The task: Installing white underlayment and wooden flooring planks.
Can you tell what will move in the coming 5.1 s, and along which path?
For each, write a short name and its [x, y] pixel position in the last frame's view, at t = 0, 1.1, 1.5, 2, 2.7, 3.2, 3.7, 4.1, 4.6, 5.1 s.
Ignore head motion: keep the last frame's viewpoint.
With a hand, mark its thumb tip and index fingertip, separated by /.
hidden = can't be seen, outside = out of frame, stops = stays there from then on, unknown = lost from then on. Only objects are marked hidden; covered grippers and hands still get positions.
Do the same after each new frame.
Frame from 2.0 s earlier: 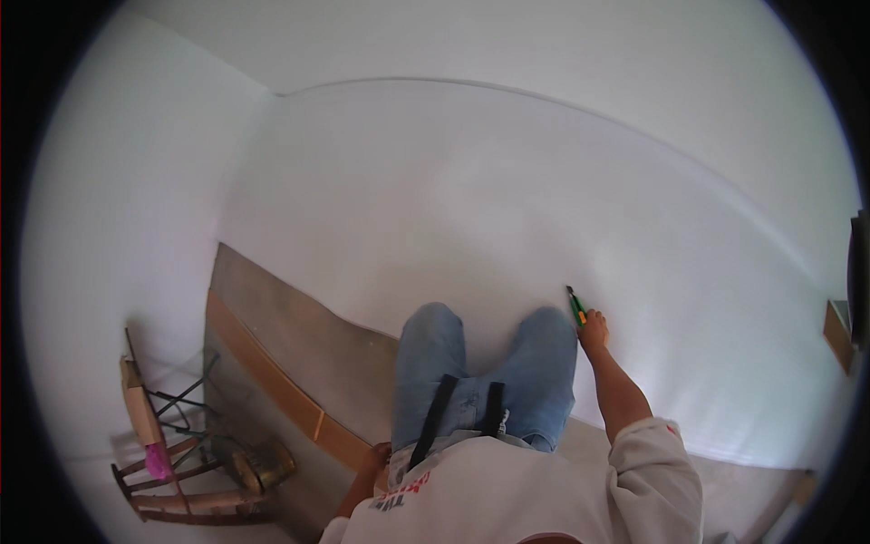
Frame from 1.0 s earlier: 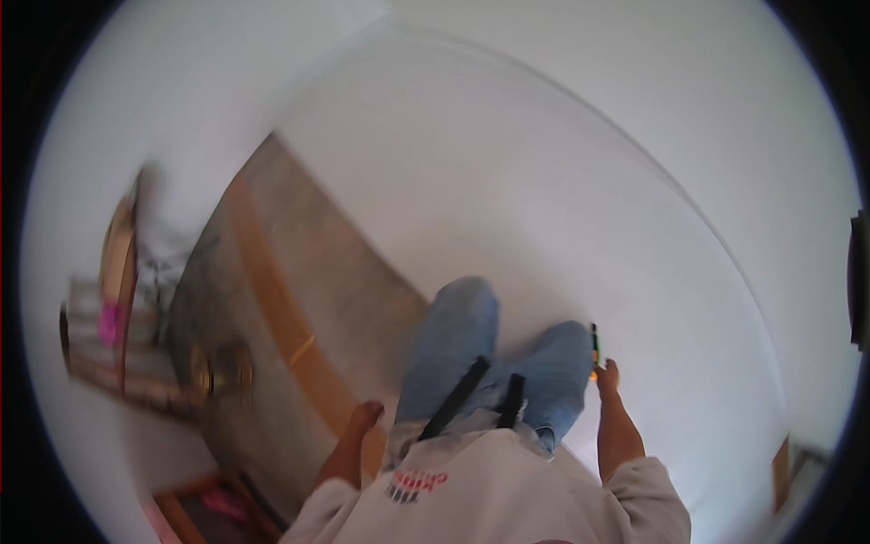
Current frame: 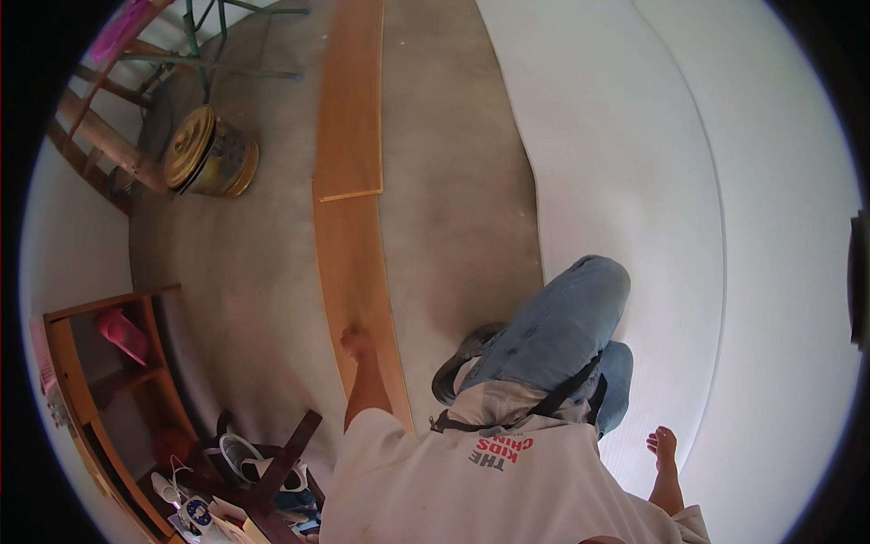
wooden flooring plank: [357, 310] [417, 310] [413, 326] [421, 327] [666, 303] [767, 284] [731, 404] [735, 362] [730, 310] [721, 293]
left hand: [386, 327]/[375, 327] [373, 353]/[376, 360] [371, 354]/[371, 366] [358, 345]/[349, 354] [625, 297]/[605, 278] unknown
right hand: [666, 437]/[666, 434] [671, 439]/[671, 437] [619, 427]/[622, 423] [613, 409]/[612, 415] [618, 393]/[622, 389] [669, 355]/[670, 328] [701, 394]/[695, 381] [697, 395]/[694, 393] [702, 333]/[713, 341] [702, 332]/[718, 333]

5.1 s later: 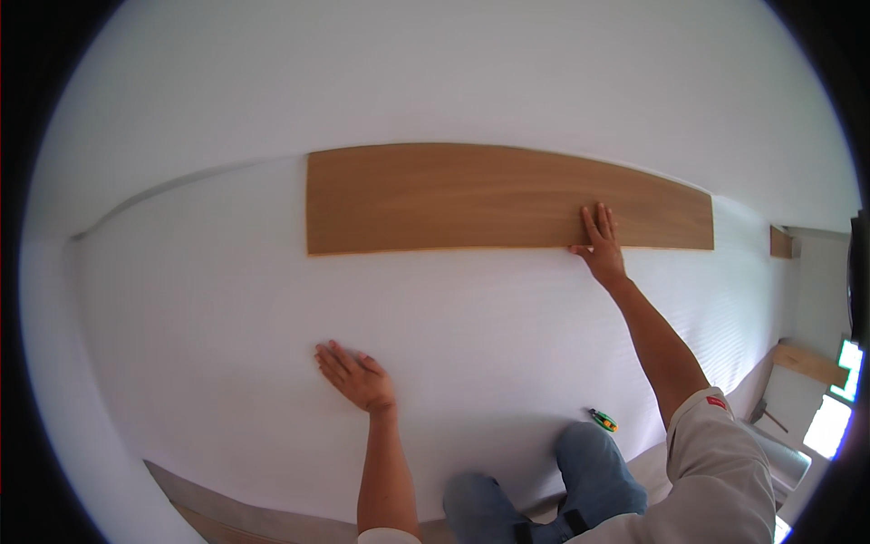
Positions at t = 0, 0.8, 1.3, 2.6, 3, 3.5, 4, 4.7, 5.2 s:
wooden flooring plank: [517, 199] [515, 194] [542, 230] [521, 213] [544, 220] stops
white underlayment sheet: [476, 333] [476, 333] [476, 333] [332, 320] [281, 331] [267, 321] [246, 303] [234, 325] [214, 335]
right hand: [573, 248]/[586, 209] [325, 255]/[312, 241] [369, 302]/[359, 293] [473, 292]/[456, 265] [220, 339]/[201, 333] [216, 344]/[199, 337] [131, 252]/[118, 243] [128, 307]/[126, 296] [103, 281]/[97, 273]

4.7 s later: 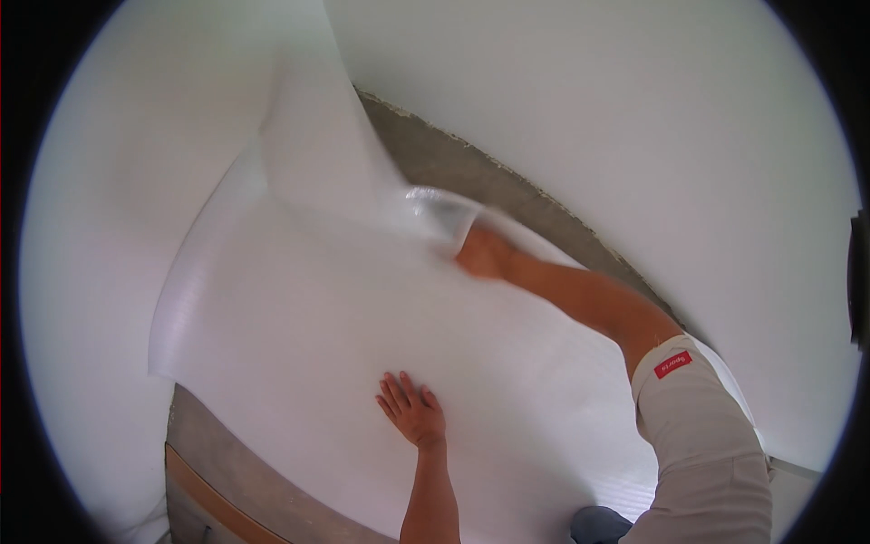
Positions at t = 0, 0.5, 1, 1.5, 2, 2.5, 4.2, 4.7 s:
wooden flooring plank: [217, 507] [217, 507] [217, 507] [217, 507] [217, 507] [304, 543] outside [571, 543]
white underlayment sheet: [421, 326] [394, 319] [454, 356] stops
left hand: [421, 389]/[402, 373] [416, 392]/[396, 376] [422, 384]/[403, 370] [419, 391]/[398, 376] [411, 385]/[387, 371] outside outside unknown
right hand: [450, 253]/[443, 234] [388, 166]/[381, 145] [401, 175]/[400, 146] [566, 501]/[561, 493] [637, 524]/[636, 514] [640, 534]/[642, 527] outside outside

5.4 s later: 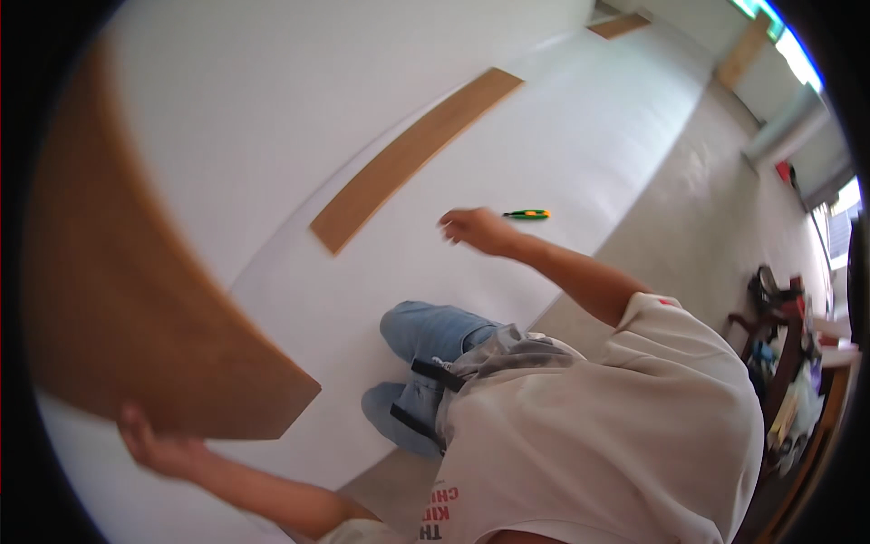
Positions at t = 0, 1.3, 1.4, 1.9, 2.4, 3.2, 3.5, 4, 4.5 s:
green and yellow utility knife: [527, 215] [527, 215] [527, 215] [527, 215] [527, 215] [527, 215] [527, 215] [523, 220] [501, 261]
wooden flooring plank: [129, 306] [281, 355] [272, 356] [263, 349] [264, 316] stops
left hand: [134, 402]/[126, 390] [261, 333]/[255, 348] [253, 333]/[248, 345] [344, 375]/[310, 378] [352, 381]/[313, 382] [346, 396]/[310, 395] [341, 413]/[334, 415] [406, 385]/[396, 383] [445, 387]/[433, 376]
right hand: [454, 228]/[448, 225] [439, 224]/[443, 235] [420, 237]/[425, 250] [349, 267]/[363, 274] [331, 257]/[350, 258] [412, 275]/[422, 277] [525, 250]/[533, 251] [539, 237]/[540, 233] [505, 285]/[509, 284]

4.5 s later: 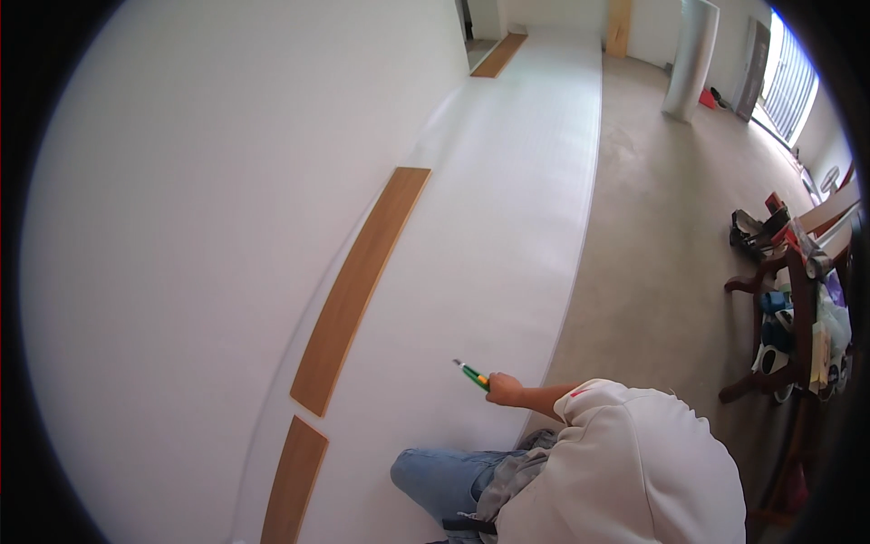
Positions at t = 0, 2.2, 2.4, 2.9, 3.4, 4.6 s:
green and yellow utility knife: [474, 375] [788, 260] [781, 285] [760, 333] [790, 135] [802, 128]
right hand: [489, 393]/[493, 388] [774, 296]/[773, 306] [769, 341]/[765, 354] [749, 345]/[746, 365] [783, 150]/[786, 164] [794, 128]/[796, 133]

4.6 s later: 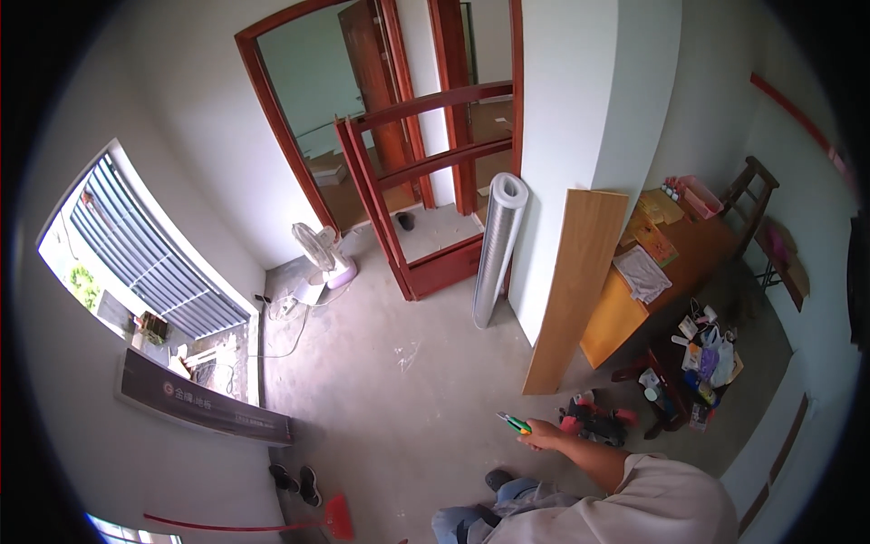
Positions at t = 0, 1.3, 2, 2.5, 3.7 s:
green and yellow utility knife: [518, 424] [362, 285] [381, 222] [424, 216] [468, 210]
left hand: outside/[407, 538] [276, 305]/[277, 305] [314, 209]/[318, 207] [348, 189]/[353, 189] [461, 141]/[465, 144]
right hand: [523, 440]/[529, 436] [360, 288]/[368, 298] [379, 221]/[374, 229] [423, 213]/[418, 220] [472, 208]/[466, 211]

